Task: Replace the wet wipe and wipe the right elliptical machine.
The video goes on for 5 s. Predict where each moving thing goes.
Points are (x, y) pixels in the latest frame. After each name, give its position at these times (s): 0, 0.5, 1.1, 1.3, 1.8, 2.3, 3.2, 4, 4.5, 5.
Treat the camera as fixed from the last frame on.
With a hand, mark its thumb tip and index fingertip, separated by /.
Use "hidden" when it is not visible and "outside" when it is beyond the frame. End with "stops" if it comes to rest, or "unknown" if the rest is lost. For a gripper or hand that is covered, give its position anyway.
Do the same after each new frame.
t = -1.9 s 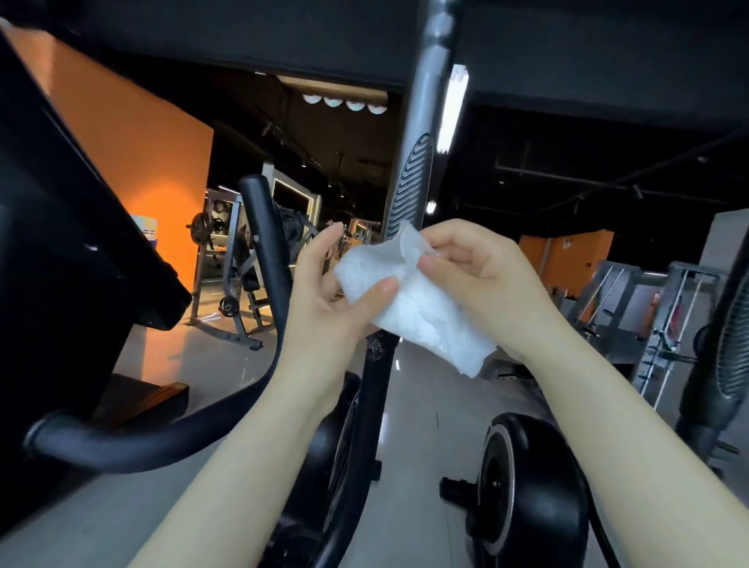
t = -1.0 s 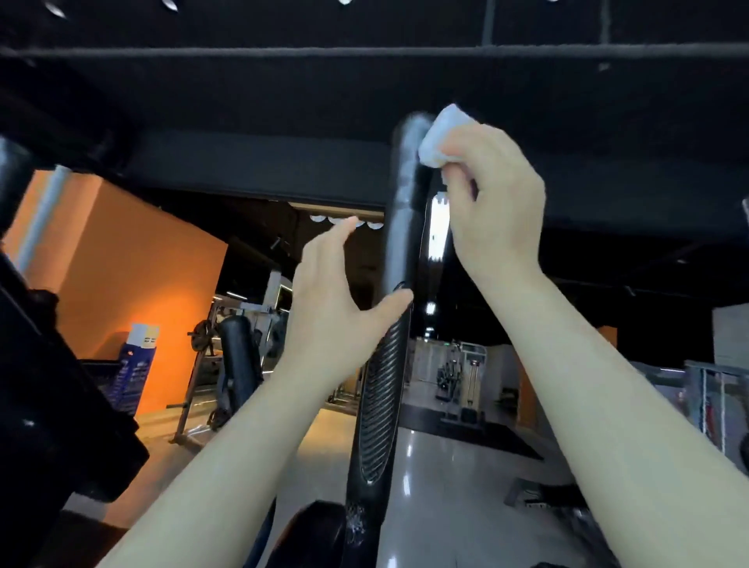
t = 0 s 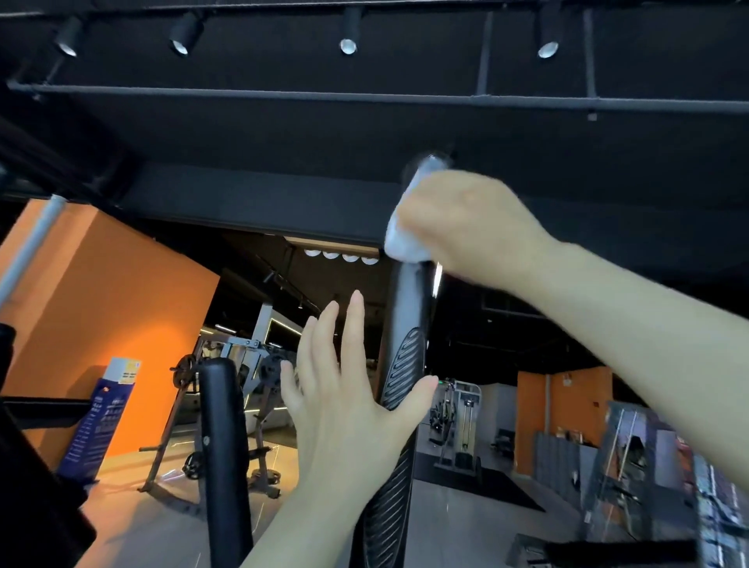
white wet wipe: (410, 220) (404, 206) (378, 328) (381, 286) (388, 254) (379, 213) (333, 355) (389, 177) (408, 186) (395, 260)
left hand: (433, 381)/(356, 292) (436, 385)/(366, 299) (434, 382)/(331, 300) (432, 383)/(330, 299) (436, 380)/(337, 301) (399, 416)/(291, 314) (296, 353)/(285, 303) (363, 180)/(377, 179) (379, 221)/(419, 182) (381, 302)/(407, 254)
right hand: (447, 220)/(435, 238) (391, 222)/(392, 196) (376, 294)/(376, 302) (412, 240)/(389, 252) (398, 227)/(401, 237) (398, 177)/(393, 190) (328, 307)/(314, 329) (440, 234)/(465, 206) (415, 285)/(432, 227) (431, 318)/(426, 236)

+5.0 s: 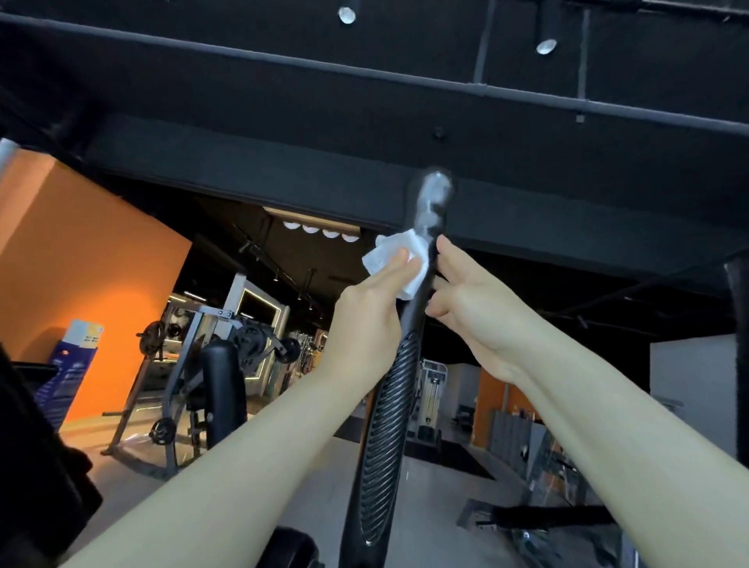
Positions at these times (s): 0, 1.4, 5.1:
white wet wipe: (396, 260) outside (381, 455)
left hand: (380, 299)/(407, 255) outside (337, 390)/(363, 390)
right hand: (428, 319)/(426, 240) outside (399, 454)/(370, 452)

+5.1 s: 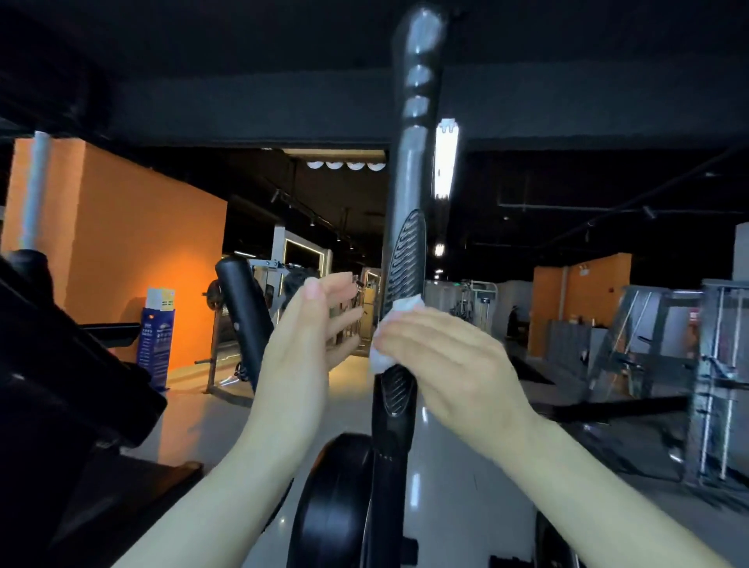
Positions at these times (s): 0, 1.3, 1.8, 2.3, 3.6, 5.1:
white wet wipe: (393, 330) (379, 496) (384, 452) (407, 463) (376, 538) outside
left hand: (329, 266)/(364, 269) outside/(198, 534) outside/(200, 527) outside/(200, 523) outside/(200, 534) outside
right hand: (408, 325)/(385, 331) (392, 504)/(375, 504) (403, 462)/(380, 461) (436, 468)/(405, 462) outside outside

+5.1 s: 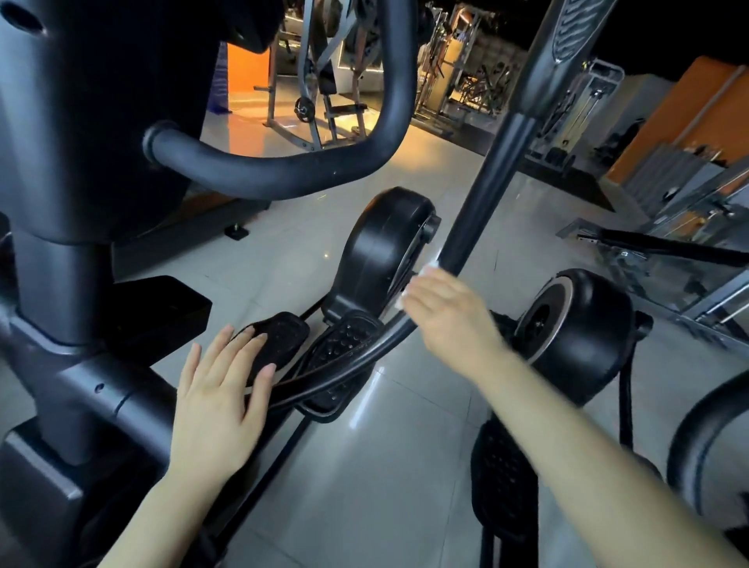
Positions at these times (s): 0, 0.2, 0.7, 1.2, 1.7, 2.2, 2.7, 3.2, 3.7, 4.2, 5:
white wet wipe: (419, 279) (334, 356) (384, 323) (307, 378) (310, 394) (166, 412) outside outside outside outside outside
left hand: (266, 368)/(260, 343) (245, 380)/(240, 356) (208, 378)/(220, 356) (198, 385)/(219, 357) (223, 380)/(230, 360) (124, 445)/(133, 424) outside outside outside outside outside
right hand: (429, 284)/(414, 298) (341, 375)/(313, 370) (394, 336)/(374, 335) (313, 389)/(298, 388) (322, 398)/(305, 408) (185, 400)/(166, 398) outside outside outside outside outside

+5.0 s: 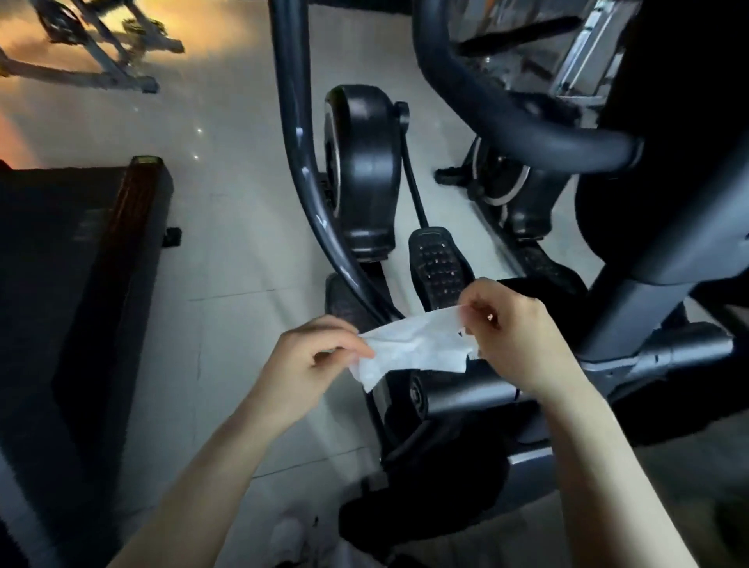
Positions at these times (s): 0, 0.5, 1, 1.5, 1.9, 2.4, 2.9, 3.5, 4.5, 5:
white wet wipe: (414, 345) (429, 322) (381, 332) (338, 276) (390, 315) (375, 292) (375, 295) (371, 295) (329, 223) (365, 286)
left hand: (350, 347)/(376, 351) (398, 352)/(394, 332) (335, 320)/(338, 307) (287, 273)/(289, 266) (353, 305)/(369, 300) (389, 334)/(403, 310) (373, 329)/(397, 309) (370, 320)/(399, 307) (375, 279)/(379, 260) (419, 318)/(428, 292)
right hand: (469, 308)/(465, 315) (485, 277)/(479, 281) (420, 389)/(412, 341) (362, 318)/(381, 279) (362, 367)/(414, 320) (387, 349)/(420, 307) (449, 369)/(467, 344) (445, 374)/(467, 347) (439, 375)/(464, 344) (446, 365)/(470, 333)

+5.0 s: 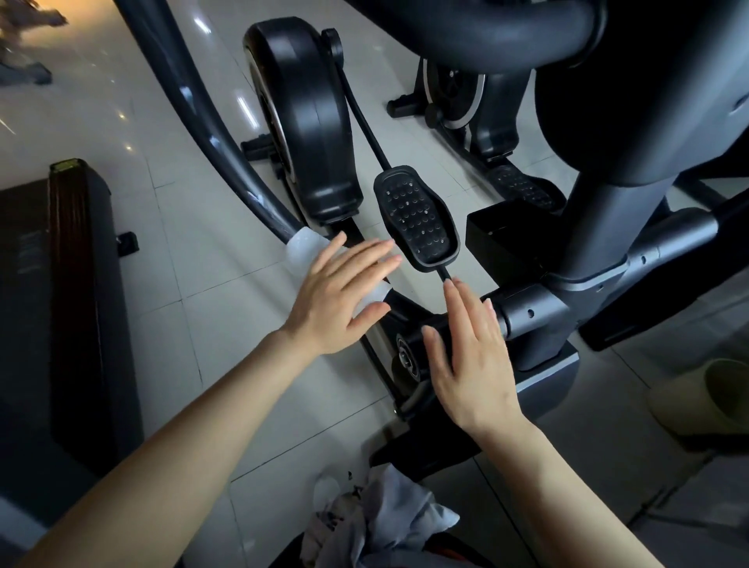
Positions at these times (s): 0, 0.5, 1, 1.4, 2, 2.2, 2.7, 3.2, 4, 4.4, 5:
white wet wipe: (322, 260) (286, 227) (198, 107) outside outside outside (252, 184) (327, 269) (332, 275) (366, 278) (340, 265)
left hand: (389, 281)/(394, 249) (220, 280)/(232, 254) (98, 190)/(107, 155) outside outside (23, 155)/(8, 106) (201, 219)/(214, 201) (305, 272)/(313, 246) (277, 237)/(282, 243) (401, 348)/(393, 312) (277, 271)/(285, 261)
right hand: (428, 323)/(447, 282) (290, 249)/(312, 198) (177, 123)/(217, 73) outside (162, 33)/outside outside (262, 230)/(257, 159) (350, 282)/(325, 233) (350, 258)/(373, 259) (372, 263)/(377, 277) (338, 304)/(354, 271)

